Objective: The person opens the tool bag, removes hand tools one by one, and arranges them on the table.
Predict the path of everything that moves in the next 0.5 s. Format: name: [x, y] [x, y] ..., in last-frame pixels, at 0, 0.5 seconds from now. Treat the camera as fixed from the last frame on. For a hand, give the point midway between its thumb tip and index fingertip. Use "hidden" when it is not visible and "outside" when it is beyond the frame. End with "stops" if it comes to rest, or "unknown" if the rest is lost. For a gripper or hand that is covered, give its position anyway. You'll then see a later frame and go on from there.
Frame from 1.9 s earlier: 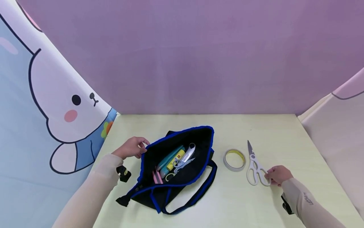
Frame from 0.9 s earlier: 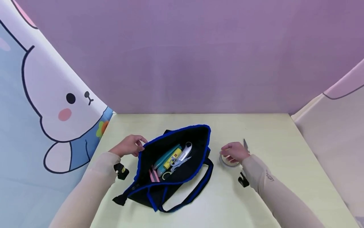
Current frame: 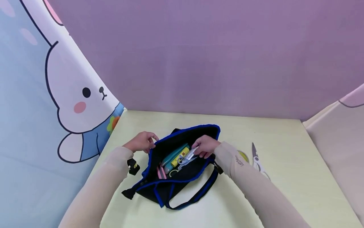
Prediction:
right hand: [192, 152] [180, 155]

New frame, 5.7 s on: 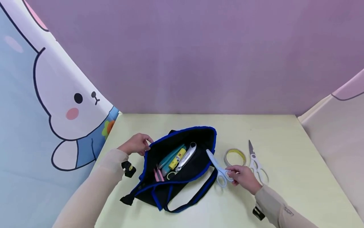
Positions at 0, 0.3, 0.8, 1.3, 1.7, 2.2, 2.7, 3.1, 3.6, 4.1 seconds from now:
light blue scissors: [220, 169] [234, 169] [261, 166] [282, 164] [288, 163] [281, 165] [279, 168] stops
right hand: [226, 173] [239, 170] [269, 171] [290, 168] [297, 169] [286, 172] [286, 173] [285, 172] stops

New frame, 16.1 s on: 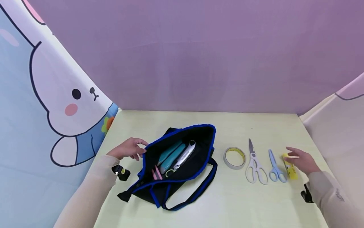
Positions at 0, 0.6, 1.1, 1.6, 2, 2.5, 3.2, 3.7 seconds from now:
right hand: [285, 154] [251, 148] [215, 147] [201, 148] [186, 147] [178, 152] [183, 154] [185, 155]

